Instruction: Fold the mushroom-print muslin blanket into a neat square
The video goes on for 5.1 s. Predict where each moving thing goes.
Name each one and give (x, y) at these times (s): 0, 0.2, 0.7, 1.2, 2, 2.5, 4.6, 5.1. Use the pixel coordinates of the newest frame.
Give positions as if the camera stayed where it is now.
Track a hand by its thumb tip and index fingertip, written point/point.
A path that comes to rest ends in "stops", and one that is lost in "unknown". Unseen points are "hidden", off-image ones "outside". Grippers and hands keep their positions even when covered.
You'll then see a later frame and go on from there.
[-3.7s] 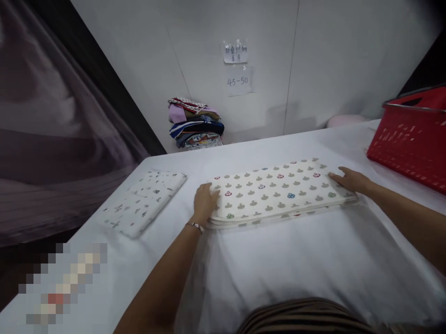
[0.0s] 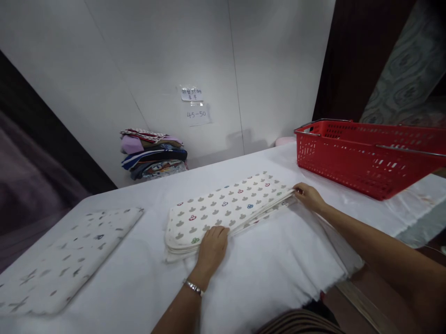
mushroom-print muslin blanket: (233, 205) (233, 206) (232, 206) (234, 206) (235, 205) (235, 207) (237, 209) (242, 206)
left hand: (223, 235)/(230, 231) (224, 236)/(231, 233) (224, 236)/(232, 233) (225, 237)/(230, 234) (224, 239)/(230, 237) (222, 237)/(226, 242) (176, 211)/(175, 212) (186, 210)/(182, 213)
right hand: (295, 195)/(291, 194) (296, 197)/(292, 197) (296, 199)/(291, 198) (282, 209)/(275, 198) (276, 214)/(270, 201) (258, 224)/(248, 211) unknown

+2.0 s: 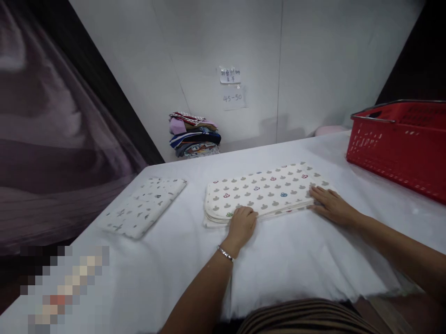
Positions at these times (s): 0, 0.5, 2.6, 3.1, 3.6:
mushroom-print muslin blanket: (266, 189) (267, 190) (265, 194) (272, 191) (275, 189)
left hand: (253, 217)/(259, 217) (252, 215)/(255, 221) (211, 186)/(210, 187) (220, 186)/(216, 188) (219, 199)/(214, 193)
right hand: (310, 206)/(304, 192) (288, 212)/(279, 197) unknown

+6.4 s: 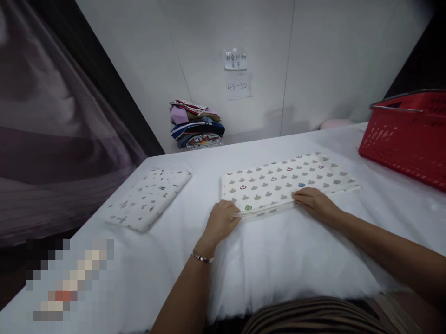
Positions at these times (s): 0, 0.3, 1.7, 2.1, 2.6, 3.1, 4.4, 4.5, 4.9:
right hand: (297, 201)/(290, 201) (295, 200)/(288, 199) (295, 201)/(289, 201) (312, 196)/(302, 194) (324, 191)/(316, 190) (323, 191)/(315, 192) (337, 189)/(328, 187) (335, 189)/(328, 187) (333, 189)/(326, 189)

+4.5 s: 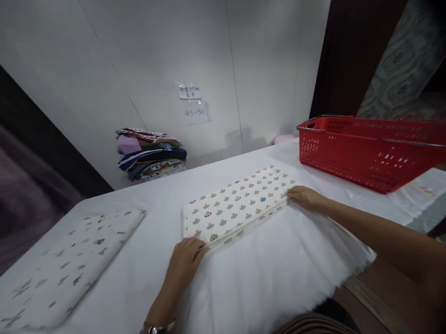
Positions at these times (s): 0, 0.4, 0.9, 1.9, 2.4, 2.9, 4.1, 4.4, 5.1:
left hand: (207, 246)/(207, 250) (207, 251)/(208, 246) (206, 249)/(209, 248) (209, 249)/(212, 247) (209, 249)/(212, 247) (206, 249)/(208, 245) (201, 245)/(204, 250) (202, 247)/(204, 252) (209, 211)/(208, 204)
right hand: (290, 198)/(285, 197) (289, 198)/(284, 199) (292, 199)/(287, 200) (303, 189)/(298, 186) (297, 187)/(307, 190) (295, 185)/(301, 191) (238, 197)/(235, 187) (235, 197)/(234, 189) (224, 201)/(221, 193)

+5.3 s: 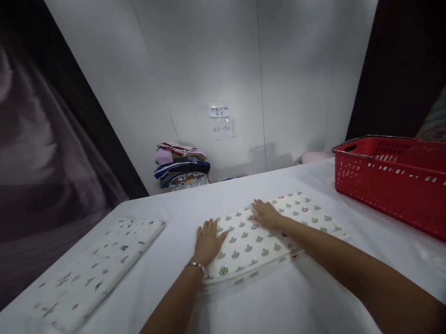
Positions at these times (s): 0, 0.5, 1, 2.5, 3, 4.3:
left hand: (228, 230)/(222, 222) (226, 233)/(221, 222) (227, 234)/(222, 222) (200, 252)/(200, 258) (202, 254)/(203, 258) unknown
right hand: (252, 216)/(249, 206) (291, 203)/(291, 195) (296, 207)/(293, 201) (226, 250)/(223, 252) (200, 282)/(207, 285) (201, 287)/(198, 294)

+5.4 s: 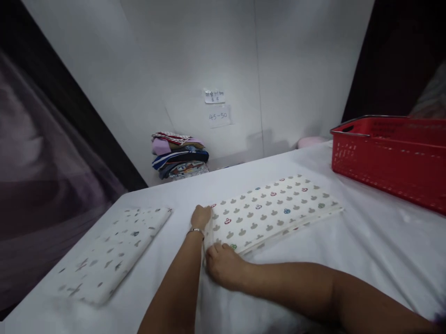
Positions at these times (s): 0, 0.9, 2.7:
left hand: (210, 208)/(205, 209) (212, 212)/(205, 213) (208, 218)/(202, 219)
right hand: (212, 265)/(207, 268) (259, 209)/(255, 200) (306, 188)/(303, 185)

